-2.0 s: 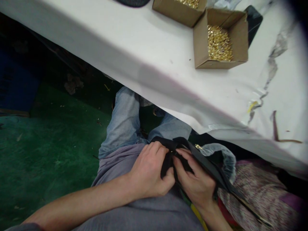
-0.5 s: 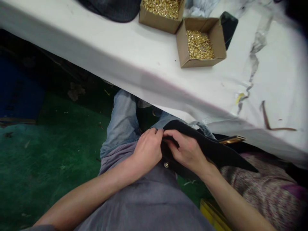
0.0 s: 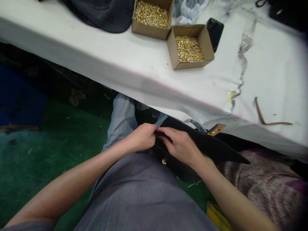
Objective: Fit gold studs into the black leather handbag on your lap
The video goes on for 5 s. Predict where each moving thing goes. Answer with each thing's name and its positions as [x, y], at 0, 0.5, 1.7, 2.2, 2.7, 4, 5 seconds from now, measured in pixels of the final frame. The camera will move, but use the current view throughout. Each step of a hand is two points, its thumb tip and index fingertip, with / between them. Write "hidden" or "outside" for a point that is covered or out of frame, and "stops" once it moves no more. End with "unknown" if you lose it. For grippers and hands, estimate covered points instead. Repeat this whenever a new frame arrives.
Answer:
black leather handbag: [195, 154] [192, 163] [190, 165] [189, 166] [186, 166] [188, 167] [185, 165]
left hand: [152, 135]/[156, 138] [157, 143]/[155, 143] [153, 139]/[153, 143] [153, 141]/[150, 144] [153, 141]/[152, 143] [156, 141]/[155, 144] [156, 140]/[155, 143]
right hand: [163, 137]/[156, 132] [164, 140]/[156, 135] [161, 143]/[159, 138] [160, 143]/[158, 138] [159, 144]/[157, 138] [162, 144]/[165, 139] [161, 142]/[163, 139]

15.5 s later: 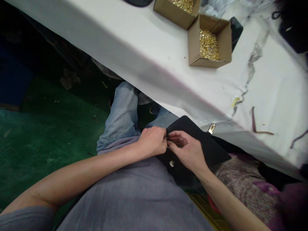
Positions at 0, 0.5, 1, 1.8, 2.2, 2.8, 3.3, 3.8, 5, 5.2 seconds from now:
black leather handbag: [188, 167] [187, 165] [186, 165] [189, 160] [184, 160] [187, 177] [166, 161] [161, 147] [165, 159] [166, 160]
left hand: [164, 139]/[165, 139] [164, 138]/[168, 139] [163, 138]/[166, 138] [170, 141]/[166, 135] [169, 122]/[171, 130] [157, 111]/[162, 122] [145, 113]/[148, 127] [164, 113]/[160, 111] [185, 147]/[176, 142] [186, 145]/[176, 143]
right hand: [168, 142]/[170, 137] [168, 141]/[173, 139] [167, 141]/[170, 139] [173, 142]/[165, 143] [185, 138]/[178, 139] [205, 141]/[205, 147] [188, 153]/[188, 157] [181, 146]/[177, 147] [195, 146]/[186, 145] [194, 143]/[188, 145]

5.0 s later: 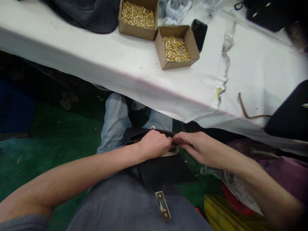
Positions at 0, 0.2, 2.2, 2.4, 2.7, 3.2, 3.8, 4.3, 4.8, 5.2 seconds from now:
black leather handbag: [156, 162] [158, 162] hidden hidden hidden [134, 132] [137, 145] [138, 149] stops
small gold stud: hidden hidden hidden hidden [143, 11] outside [204, 76] [198, 84] [200, 85] [201, 84]
right hand: [182, 143]/[173, 144] [181, 141]/[177, 144] [146, 11]/[149, 12] [141, 21]/[147, 18] [141, 11]/[146, 17] outside [206, 75]/[205, 76] [202, 85]/[197, 87] [206, 84]/[201, 86] [206, 87]/[200, 88]

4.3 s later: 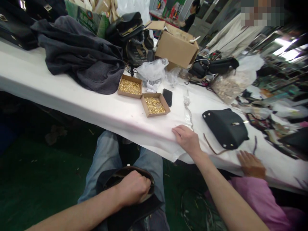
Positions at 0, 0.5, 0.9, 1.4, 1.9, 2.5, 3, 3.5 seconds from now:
black leather handbag: [128, 196] [126, 198] [127, 198] [129, 202] [130, 208] stops
small gold stud: [173, 130] [175, 130] [175, 130] [174, 132] [153, 185] [153, 183] stops
left hand: [149, 188]/[145, 188] [148, 189]/[144, 190] [148, 189]/[145, 191] [147, 190]/[145, 192] [148, 193]/[147, 194] stops
right hand: [175, 131]/[173, 131] [178, 130]/[176, 130] [178, 132]/[175, 132] [175, 134]/[174, 135] [157, 184]/[157, 187] [156, 184]/[159, 188] [154, 183]/[154, 187] [155, 184]/[155, 190]

